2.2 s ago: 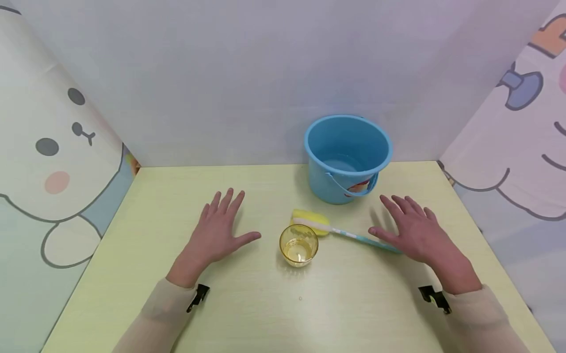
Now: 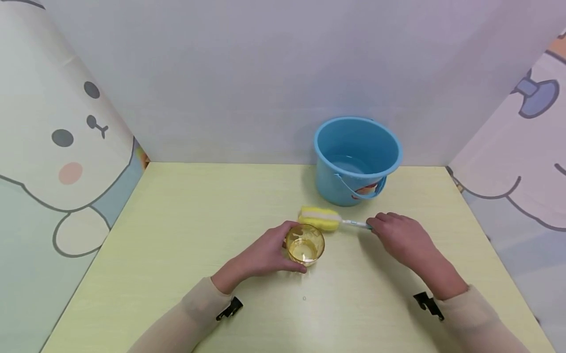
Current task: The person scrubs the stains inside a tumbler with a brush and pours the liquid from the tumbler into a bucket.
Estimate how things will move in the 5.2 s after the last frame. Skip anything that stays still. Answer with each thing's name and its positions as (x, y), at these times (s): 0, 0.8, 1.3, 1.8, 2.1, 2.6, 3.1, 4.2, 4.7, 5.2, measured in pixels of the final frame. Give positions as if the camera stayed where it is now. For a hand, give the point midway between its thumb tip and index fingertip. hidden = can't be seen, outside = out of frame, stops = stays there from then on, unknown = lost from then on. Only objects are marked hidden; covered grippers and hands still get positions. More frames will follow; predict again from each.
yellow sponge brush with blue handle: (348, 223) (358, 214) (348, 217) (330, 221) (325, 223) (315, 227) (317, 227) (312, 231) (316, 230) (317, 234)
right hand: (376, 235) (394, 219) (379, 208) (349, 211) (343, 216) (332, 217) (333, 217) (330, 217) (335, 221) (338, 227)

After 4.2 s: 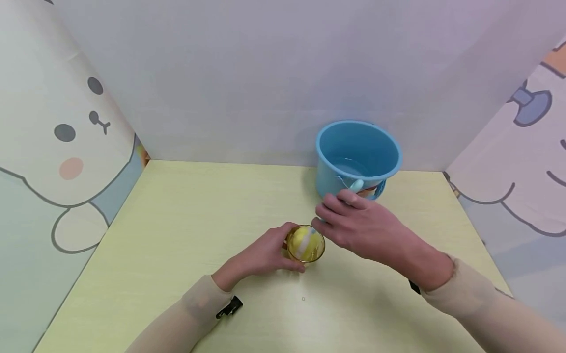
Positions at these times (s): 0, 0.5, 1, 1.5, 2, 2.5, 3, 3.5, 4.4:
right hand: (332, 218) (337, 221) (340, 227) (334, 221) (335, 221) (339, 220) (347, 219) (341, 219) (346, 223)

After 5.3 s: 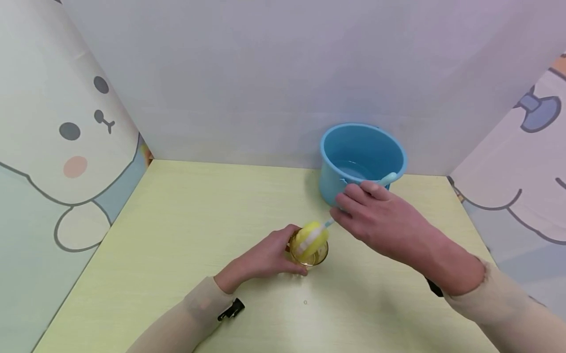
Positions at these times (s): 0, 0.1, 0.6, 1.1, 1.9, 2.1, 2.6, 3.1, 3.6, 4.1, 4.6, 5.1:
yellow sponge brush with blue handle: (329, 223) (332, 222) (340, 227) (336, 230) (334, 220) (338, 219) (347, 224) (346, 230) (333, 223) (336, 220) (344, 223) (346, 230)
right hand: (352, 212) (354, 213) (363, 221) (360, 221) (358, 212) (363, 213) (369, 212) (369, 215) (354, 217) (357, 217) (367, 220) (371, 223)

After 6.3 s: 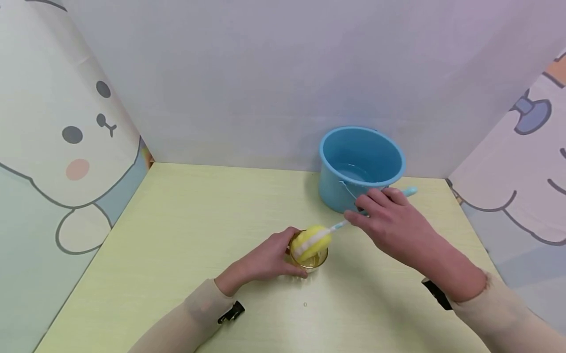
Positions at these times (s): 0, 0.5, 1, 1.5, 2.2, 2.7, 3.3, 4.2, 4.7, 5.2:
yellow sponge brush with blue handle: (340, 226) (347, 226) (354, 225) (367, 222) (375, 223) (382, 222) (388, 222) (375, 235) (375, 244) (375, 245)
right hand: (360, 222) (369, 223) (381, 222) (392, 220) (402, 224) (411, 226) (416, 228) (394, 243) (396, 254) (395, 253)

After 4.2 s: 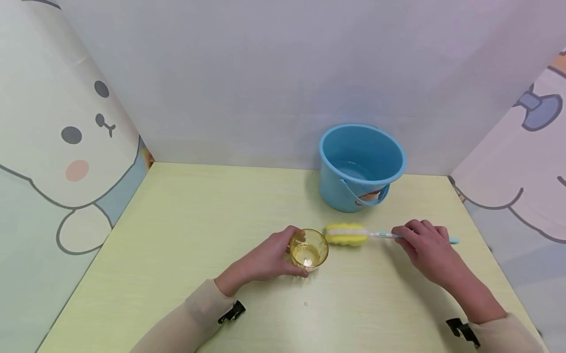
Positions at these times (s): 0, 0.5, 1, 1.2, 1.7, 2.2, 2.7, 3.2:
right hand: (395, 242) (398, 254) (397, 253) (400, 242) (414, 192) (421, 146) (409, 137) (404, 146)

